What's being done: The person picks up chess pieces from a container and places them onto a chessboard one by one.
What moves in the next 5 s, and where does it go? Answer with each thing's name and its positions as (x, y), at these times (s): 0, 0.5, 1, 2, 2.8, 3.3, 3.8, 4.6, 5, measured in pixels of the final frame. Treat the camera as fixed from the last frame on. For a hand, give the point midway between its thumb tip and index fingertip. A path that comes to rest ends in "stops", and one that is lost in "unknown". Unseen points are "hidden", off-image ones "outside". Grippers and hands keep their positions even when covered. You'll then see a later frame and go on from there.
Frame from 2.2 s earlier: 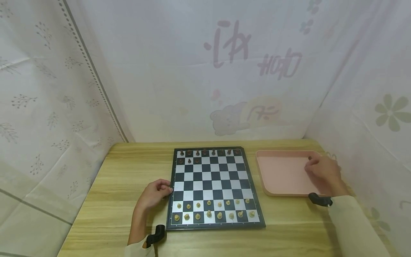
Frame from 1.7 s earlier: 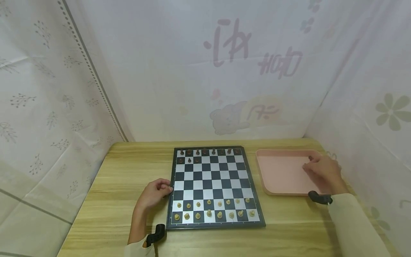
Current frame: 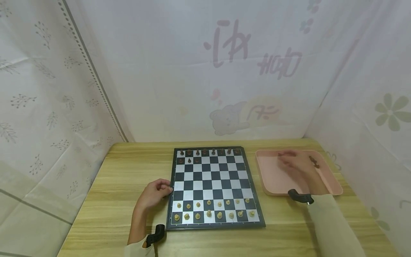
dark brown chess pawn: (279, 156) (268, 155) (252, 153) (220, 153) (209, 158) (207, 159) stops
right hand: (287, 155) (274, 152) (259, 152) (227, 153) (216, 158) (214, 159) (225, 154) (293, 154) (318, 161)

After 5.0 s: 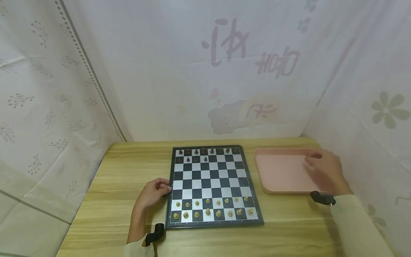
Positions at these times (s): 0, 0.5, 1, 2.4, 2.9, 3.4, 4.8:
right hand: (316, 158) (321, 164) (327, 155) (329, 149) (334, 149) (332, 163) (284, 157)

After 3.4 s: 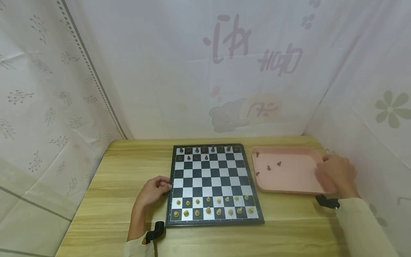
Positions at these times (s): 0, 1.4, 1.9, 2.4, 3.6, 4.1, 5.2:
dark brown chess pawn: (269, 168) (269, 168) (270, 163) (269, 161) (254, 152) (248, 152) (228, 153)
right hand: (333, 163) (285, 156) (280, 163) (278, 162) (263, 152) (256, 151) (235, 152)

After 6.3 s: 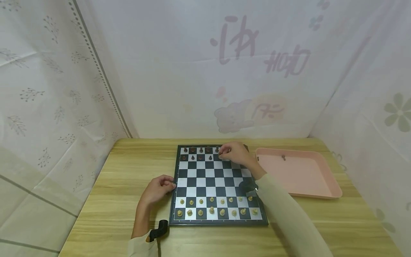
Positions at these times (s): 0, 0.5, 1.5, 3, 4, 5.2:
dark brown chess pawn: (261, 175) (261, 175) (261, 175) (269, 168) (268, 165) (248, 156)
right hand: (226, 156) (226, 155) (268, 161) (277, 168) (276, 165) (255, 156)

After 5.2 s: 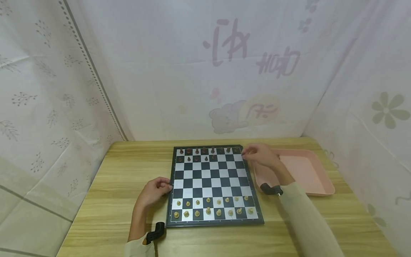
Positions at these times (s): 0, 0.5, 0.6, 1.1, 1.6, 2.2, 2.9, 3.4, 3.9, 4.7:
dark brown chess pawn: (243, 156) (233, 155) (231, 155) (222, 157) stops
dark brown chess pawn: (253, 159) (253, 159) (253, 159) (253, 159) (253, 159) (253, 158) (254, 157) (259, 156) (248, 153) (232, 157)
right hand: (250, 156) (240, 155) (238, 155) (229, 157) (251, 151) (264, 158) (261, 160) (266, 156) (255, 153) (240, 156)

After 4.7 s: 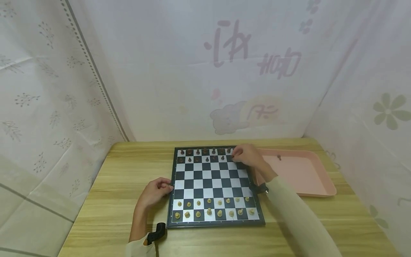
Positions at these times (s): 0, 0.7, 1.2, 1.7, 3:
dark brown chess pawn: (279, 158) (279, 157) (279, 157) (279, 157) (267, 154)
right hand: (241, 157) (284, 153) (289, 158) (287, 158) (276, 154)

